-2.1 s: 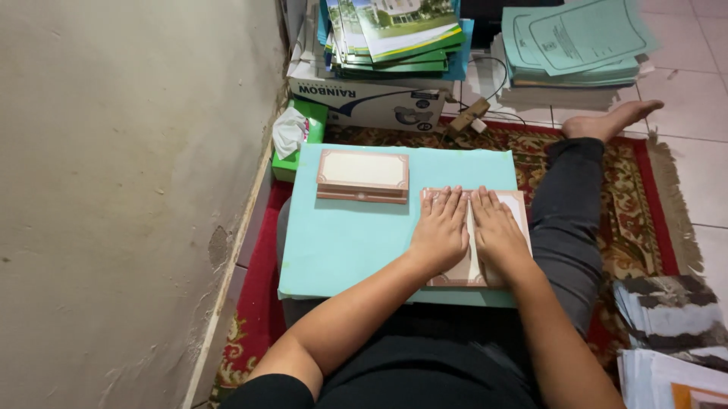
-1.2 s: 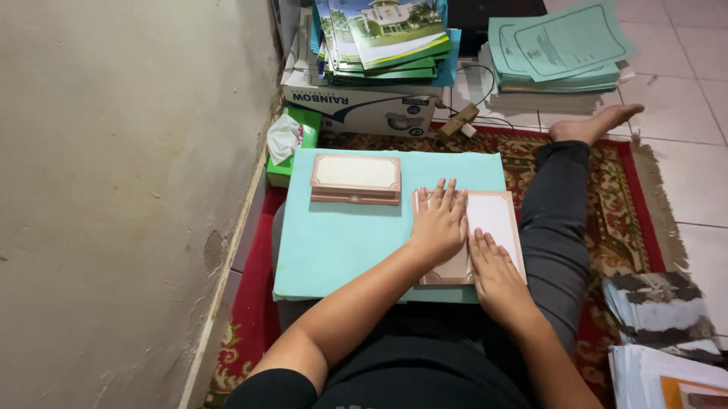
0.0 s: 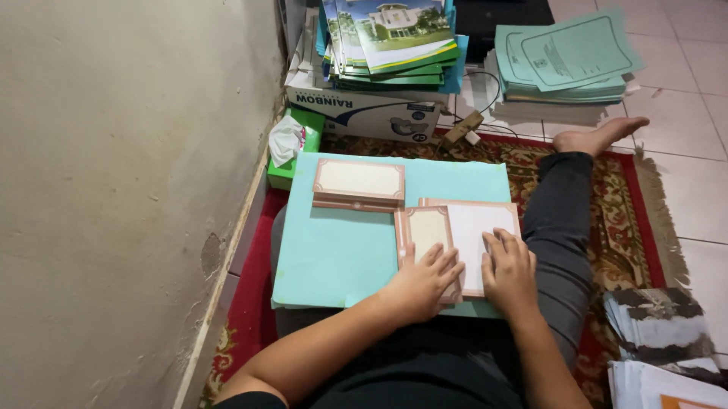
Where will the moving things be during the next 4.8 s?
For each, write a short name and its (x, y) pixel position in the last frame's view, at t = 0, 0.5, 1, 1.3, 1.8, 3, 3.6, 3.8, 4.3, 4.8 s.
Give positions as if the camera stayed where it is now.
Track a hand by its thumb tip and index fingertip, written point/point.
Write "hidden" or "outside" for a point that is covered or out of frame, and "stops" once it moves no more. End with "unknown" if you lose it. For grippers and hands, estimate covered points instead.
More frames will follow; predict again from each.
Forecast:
cream card with pink-brown border: (429, 252) (357, 259) stops
cream card with pink-brown border: (478, 244) (478, 244) (478, 244) (478, 244) (478, 244) (467, 255) (468, 248) (473, 243) (492, 236) (506, 225)
left hand: (438, 308)/(462, 264) (350, 307)/(361, 272) (472, 260)/(480, 230) (474, 264)/(478, 232) (480, 276)/(476, 234) (475, 269)/(477, 237) (471, 265)/(468, 234) stops
right hand: (485, 257)/(485, 235) (484, 257)/(484, 234) (476, 275)/(482, 236) (490, 262)/(489, 248) (505, 261)/(522, 246) (512, 267)/(520, 231) (520, 260)/(527, 234) (520, 259)/(529, 234) (524, 249)/(519, 235) (517, 258)/(509, 241)

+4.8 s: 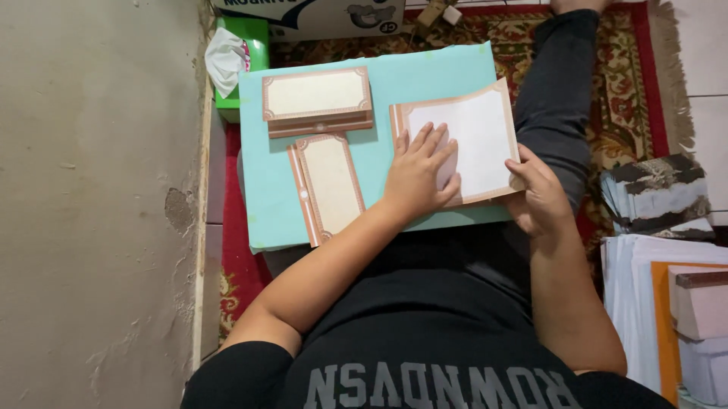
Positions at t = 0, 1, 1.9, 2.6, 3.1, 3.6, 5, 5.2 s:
cream card with pink-brown border: (456, 148) (433, 151) (428, 158) stops
left hand: (455, 177)/(456, 142) (409, 155)/(431, 133) (454, 140)/(454, 108) (452, 139)/(450, 104) (449, 140)/(448, 105) (449, 139)/(447, 106) (450, 143)/(446, 106) (447, 144)/(446, 106)
right hand: (507, 159)/(498, 140) (430, 212)/(436, 178) (468, 200)/(460, 163) (473, 184)/(461, 143) (472, 180)/(461, 143) (469, 157)/(458, 124) (464, 164)/(451, 127) (460, 143)/(449, 107)

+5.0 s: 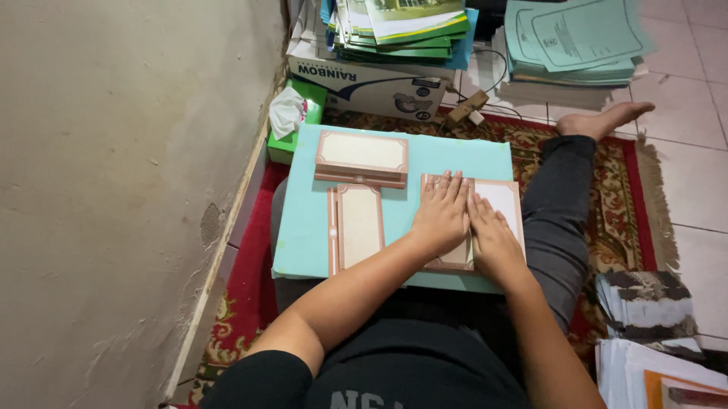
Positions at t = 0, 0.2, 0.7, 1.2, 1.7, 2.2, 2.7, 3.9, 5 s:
right hand: (475, 234)/(468, 201) (473, 216)/(468, 184) (477, 234)/(467, 201) (478, 241)/(473, 205) (477, 219)/(473, 183) (480, 253)/(474, 218) (479, 254)/(473, 218) (471, 214)/(464, 185) (467, 223)/(492, 190)

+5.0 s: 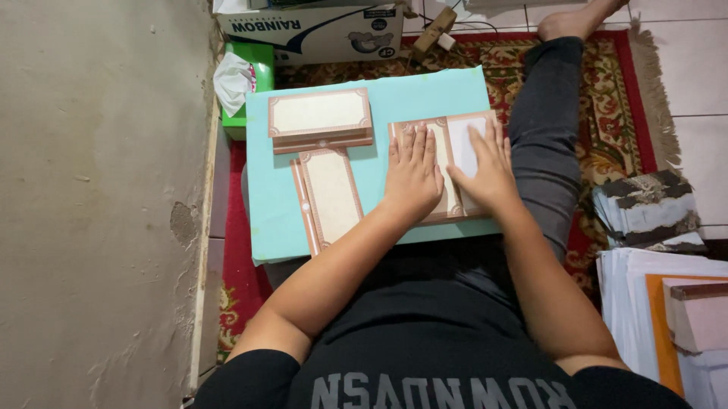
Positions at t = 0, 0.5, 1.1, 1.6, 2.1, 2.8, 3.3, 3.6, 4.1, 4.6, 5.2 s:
cream card with pink-brown border: (427, 170) (428, 176) (416, 229) (417, 223) (435, 229) (433, 227) (426, 231) (426, 231) (399, 224) (376, 190) (324, 203)
left hand: (436, 171)/(430, 134) (430, 134)/(436, 121) (441, 198)/(428, 186) (451, 198)/(451, 143) (463, 210)/(460, 199) (443, 198)/(439, 200) (437, 208)/(434, 207) (439, 212)/(433, 211) (388, 179)/(389, 179) (333, 157)/(323, 134) (425, 327)/(399, 313)
right hand: (447, 170)/(469, 128) (453, 186)/(458, 167) (454, 216)/(467, 234) (445, 225)/(446, 229) (459, 209)/(450, 206) (453, 204)/(452, 205) (443, 218)/(441, 214) (442, 212)/(439, 214) (440, 212)/(440, 216) (415, 202)/(410, 176) (373, 211)/(368, 186)

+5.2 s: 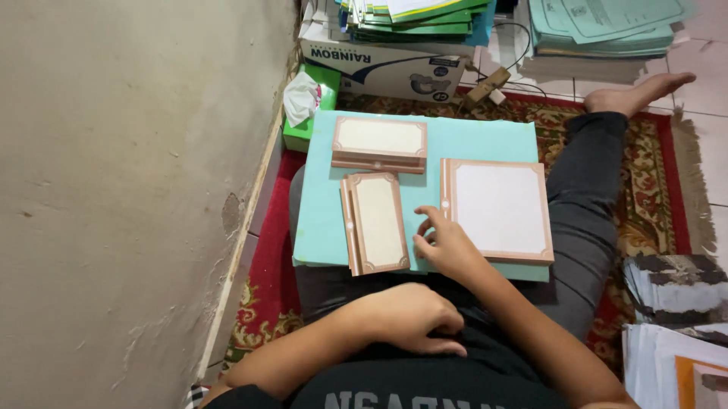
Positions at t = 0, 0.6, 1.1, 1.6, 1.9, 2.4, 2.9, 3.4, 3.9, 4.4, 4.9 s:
left hand: (464, 354)/(436, 337) (495, 234)/(496, 209) (495, 243)/(506, 209) (499, 245)/(510, 211) (499, 245)/(498, 205) (498, 246)/(494, 203) (504, 228)/(494, 203) (506, 223)/(495, 203) (503, 220)/(496, 203) (505, 221)/(497, 202) (510, 243)/(499, 201)
right hand: (417, 237)/(414, 214) (504, 231)/(531, 212) (503, 231)/(553, 209) (514, 228)/(552, 211) (538, 228)/(555, 202) (548, 223)/(549, 200) (523, 227)/(521, 207) (500, 234)/(508, 210) (498, 236)/(510, 206) (514, 226)/(515, 211) (510, 237)/(518, 207)

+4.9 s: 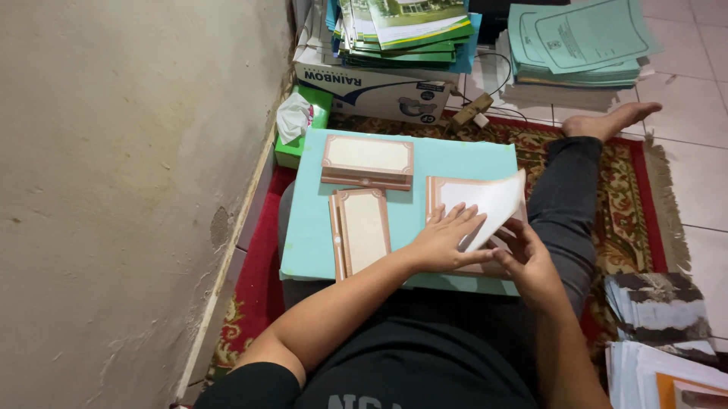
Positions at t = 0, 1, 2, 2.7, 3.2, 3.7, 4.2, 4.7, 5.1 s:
cream card with pink-brown border: (478, 222) (482, 225) (481, 223) (484, 220) (482, 215) (468, 223) (455, 223) stops
left hand: (495, 257)/(484, 217) (481, 232)/(486, 222) (481, 263)/(491, 223) (482, 270)/(482, 217) (482, 269)/(481, 218) (452, 219)/(464, 189) (472, 229)/(477, 201) (478, 217)/(479, 189) (474, 217)/(478, 188)
right hand: (495, 253)/(502, 224) (523, 254)/(554, 225) (520, 238)/(514, 221) (521, 236)/(512, 218) (540, 234)/(501, 223) (455, 271)/(462, 249) (442, 271)/(443, 233) (490, 267)/(479, 235) (484, 242)/(479, 210)

